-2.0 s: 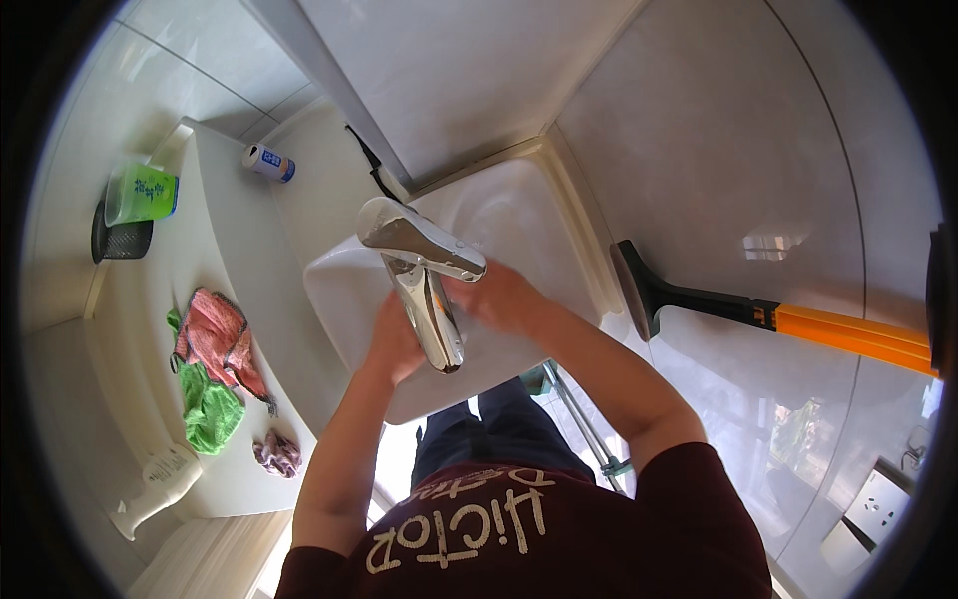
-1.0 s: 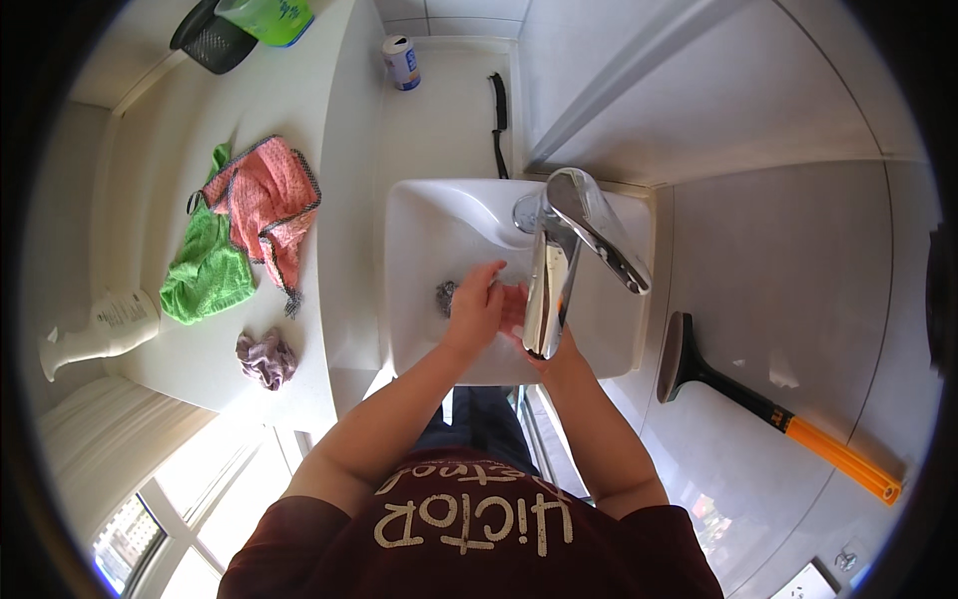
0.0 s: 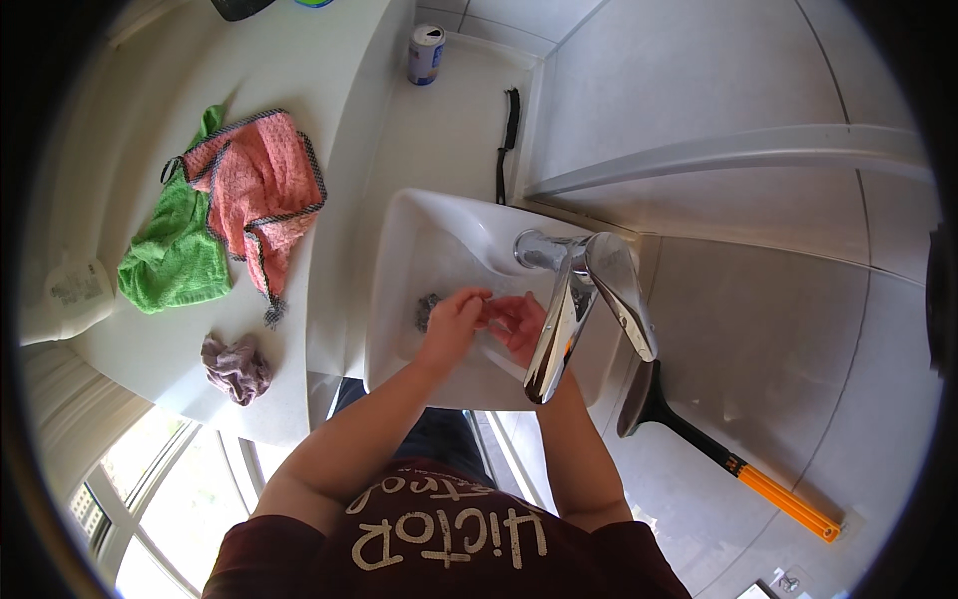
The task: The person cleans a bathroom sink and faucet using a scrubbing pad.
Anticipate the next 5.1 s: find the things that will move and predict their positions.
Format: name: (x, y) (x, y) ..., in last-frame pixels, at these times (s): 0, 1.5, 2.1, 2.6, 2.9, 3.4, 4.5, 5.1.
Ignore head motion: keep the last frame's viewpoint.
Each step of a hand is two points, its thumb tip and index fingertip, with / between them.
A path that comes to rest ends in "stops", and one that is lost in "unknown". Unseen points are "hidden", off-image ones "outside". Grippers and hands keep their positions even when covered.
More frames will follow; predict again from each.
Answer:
steel wool scrubbing pad: (428, 311) (428, 311) (428, 311) hidden hidden hidden (430, 318) (442, 330)
left hand: (482, 304)/(491, 300) (494, 277)/(503, 229) (471, 288)/(488, 238) (455, 270)/(456, 247) (456, 273)/(474, 270) (442, 263)/(451, 251) (441, 330)/(433, 310) (449, 335)/(433, 320)
right hand: (533, 302)/(508, 302) (550, 283)/(548, 258) (558, 286)/(574, 251) (557, 272)/(568, 258) (501, 283)/(498, 280) (491, 274)/(489, 271) (479, 313)/(479, 297) (509, 293)/(507, 286)

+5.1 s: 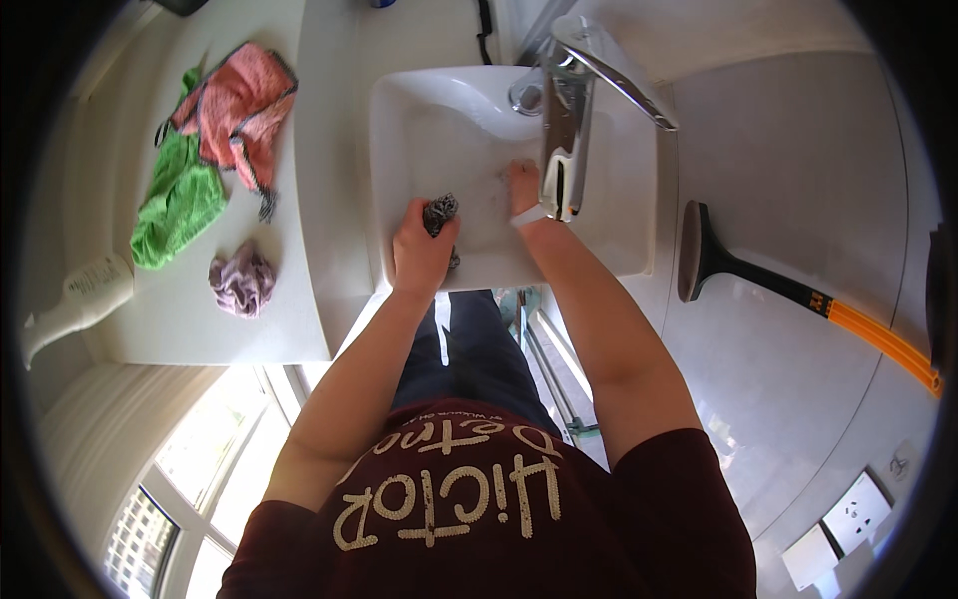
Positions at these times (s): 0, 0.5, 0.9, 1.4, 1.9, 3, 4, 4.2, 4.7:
steel wool scrubbing pad: (439, 217) (420, 221) (434, 217) (509, 208) (577, 202) (598, 135) (411, 233) (379, 160) (458, 142)
left hand: (449, 221)/(430, 212) (436, 220)/(424, 207) (438, 211)/(431, 200) (484, 211)/(502, 207) (452, 246)/(442, 205) (453, 241)/(441, 201) (389, 244)/(370, 206) (388, 243)/(368, 207) (398, 240)/(377, 206)
right hand: (510, 177)/(506, 171) (495, 193)/(494, 180) (595, 172)/(591, 147) (535, 226)/(529, 198) (588, 216)/(586, 215) (615, 164)/(614, 165) (397, 257)/(399, 250) (379, 156)/(388, 139) (474, 129)/(480, 127)

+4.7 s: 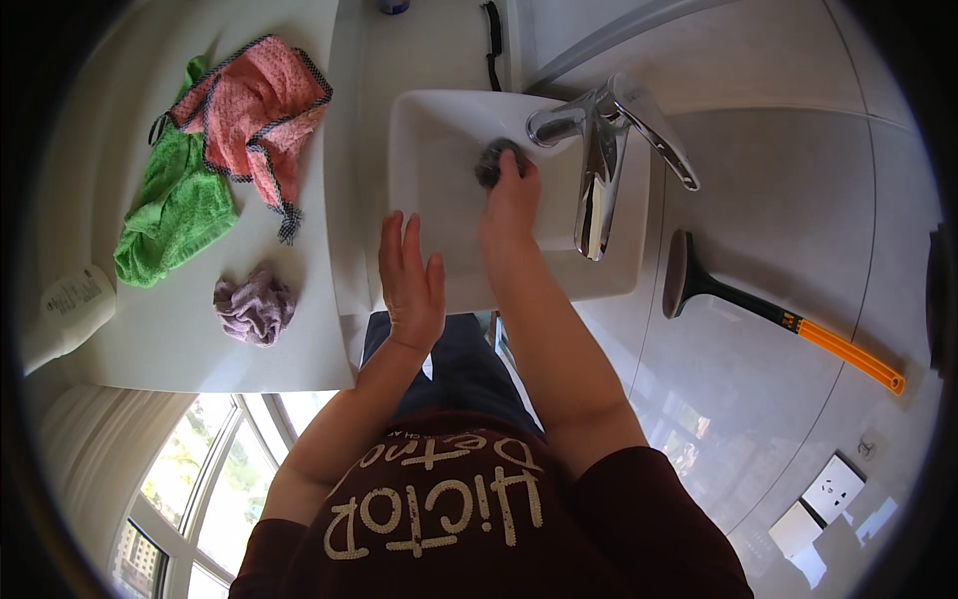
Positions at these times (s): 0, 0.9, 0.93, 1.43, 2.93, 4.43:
steel wool scrubbing pad: (497, 162) (484, 275) (503, 273) (477, 274) (592, 249) (575, 210)
left hand: (431, 254)/(412, 217) (418, 250)/(404, 214) (418, 250)/(404, 213) (419, 247)/(402, 213) (420, 244)/(405, 212) (410, 245)/(397, 214)
right hand: (509, 150)/(511, 147) (496, 291)/(486, 277) (516, 289)/(506, 276) (490, 295)/(488, 288) (604, 257)/(595, 256) (586, 211)/(581, 208)

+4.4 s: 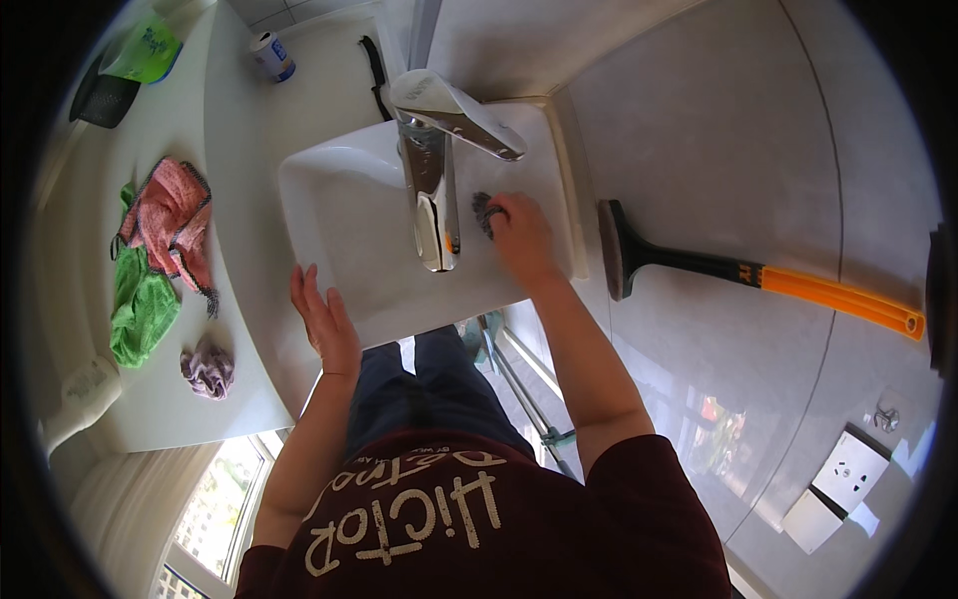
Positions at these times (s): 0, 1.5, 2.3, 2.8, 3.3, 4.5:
steel wool scrubbing pad: (486, 213) (439, 273) (514, 181) (371, 274) (448, 221) (442, 272)
chrome faucet lever handle: (457, 114) (457, 114) (466, 116) (477, 119) stops
right hand: (496, 211)/(493, 208) (441, 256)/(444, 241) (506, 174)/(530, 116) (375, 294)/(362, 268) (453, 225)/(448, 202) (457, 284)/(447, 266)

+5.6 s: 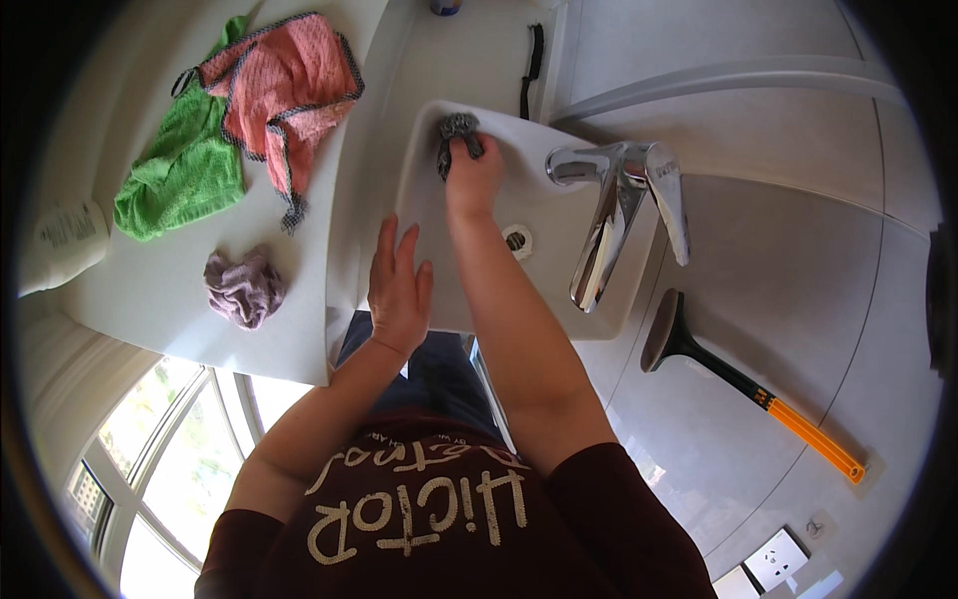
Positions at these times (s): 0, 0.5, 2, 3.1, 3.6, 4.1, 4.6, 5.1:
steel wool scrubbing pad: (458, 139) (451, 136) (423, 311) (556, 190) (599, 197) (553, 148) (569, 151) (580, 149)
right hand: (449, 135)/(458, 132) (461, 122)/(456, 127) (425, 311)/(429, 304) (548, 202)/(559, 189) (613, 209)/(613, 190) (577, 163)/(554, 155) (583, 166)/(566, 155) (596, 170)/(584, 151)

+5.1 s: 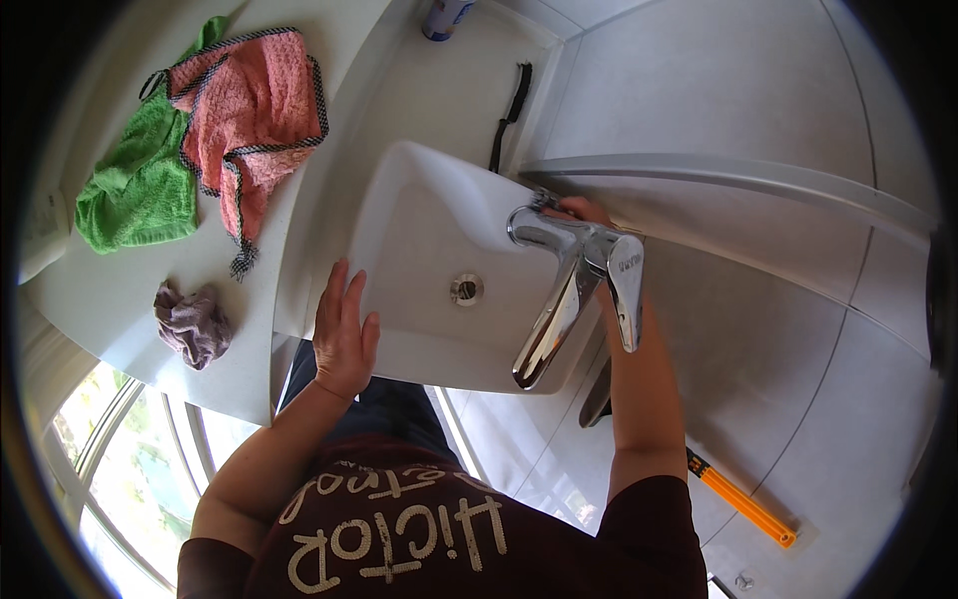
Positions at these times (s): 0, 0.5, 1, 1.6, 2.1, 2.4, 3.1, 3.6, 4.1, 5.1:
steel wool scrubbing pad: (545, 202) (539, 204) (424, 302) (455, 193) (478, 193) (492, 194) (520, 196) (467, 162) (476, 169) (512, 184)
left hand: (369, 315)/(359, 275) (361, 315)/(354, 276) (403, 301)/(409, 266) (456, 193)/(465, 172) (443, 211)/(456, 201) (456, 199)/(479, 179) (506, 199)/(516, 189) (516, 198)/(527, 194) (527, 206)/(540, 199) (500, 189)/(507, 184)
right hand: (557, 226)/(549, 205) (573, 229)/(555, 208) (412, 322)/(436, 293) (540, 258)/(551, 223) (528, 248)/(524, 248) (553, 235)/(552, 239) (578, 229)/(584, 215) stops

